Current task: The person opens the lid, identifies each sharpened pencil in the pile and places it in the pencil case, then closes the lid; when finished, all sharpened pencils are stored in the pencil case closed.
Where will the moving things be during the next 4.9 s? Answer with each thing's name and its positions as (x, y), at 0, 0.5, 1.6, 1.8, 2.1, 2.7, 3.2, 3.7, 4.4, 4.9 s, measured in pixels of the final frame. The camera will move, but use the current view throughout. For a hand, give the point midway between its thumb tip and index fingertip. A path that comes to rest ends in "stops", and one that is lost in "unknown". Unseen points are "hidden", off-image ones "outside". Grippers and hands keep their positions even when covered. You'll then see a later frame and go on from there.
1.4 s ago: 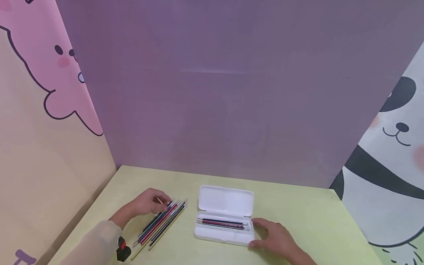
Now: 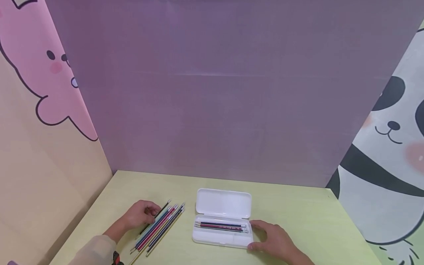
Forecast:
black pencil: (154, 218) (154, 216) (199, 208) (210, 212) (219, 217) (221, 225) stops
left hand: (168, 213) (167, 211) (210, 205) (221, 209) (229, 214) (229, 221) (228, 223) (226, 221) (190, 205) (174, 209)

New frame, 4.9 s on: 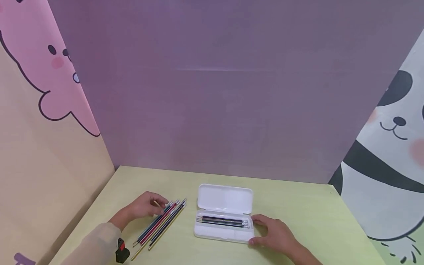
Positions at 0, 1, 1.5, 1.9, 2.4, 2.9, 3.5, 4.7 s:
teal pencil: (153, 222) (152, 220) (154, 215) (161, 208) (190, 205) (218, 211) (224, 220) (223, 224)
left hand: (176, 204) (173, 206) (172, 204) (180, 199) (208, 200) (235, 208) (241, 217) (237, 219)

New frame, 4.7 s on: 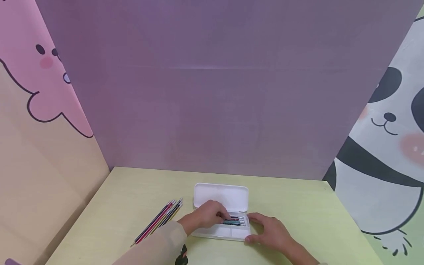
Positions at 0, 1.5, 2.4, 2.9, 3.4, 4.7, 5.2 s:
dark blue pencil: (150, 224) (150, 224) (150, 224) (150, 222) (148, 220) (194, 202) (219, 203)
left hand: (234, 217) (175, 202) (171, 208) (172, 206) (170, 206) (211, 197) (237, 200)

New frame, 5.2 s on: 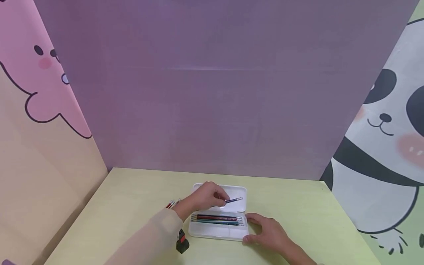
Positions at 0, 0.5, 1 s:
dark blue pencil: (217, 203) (217, 216) (219, 218)
left hand: (235, 200) (234, 213) (234, 218)

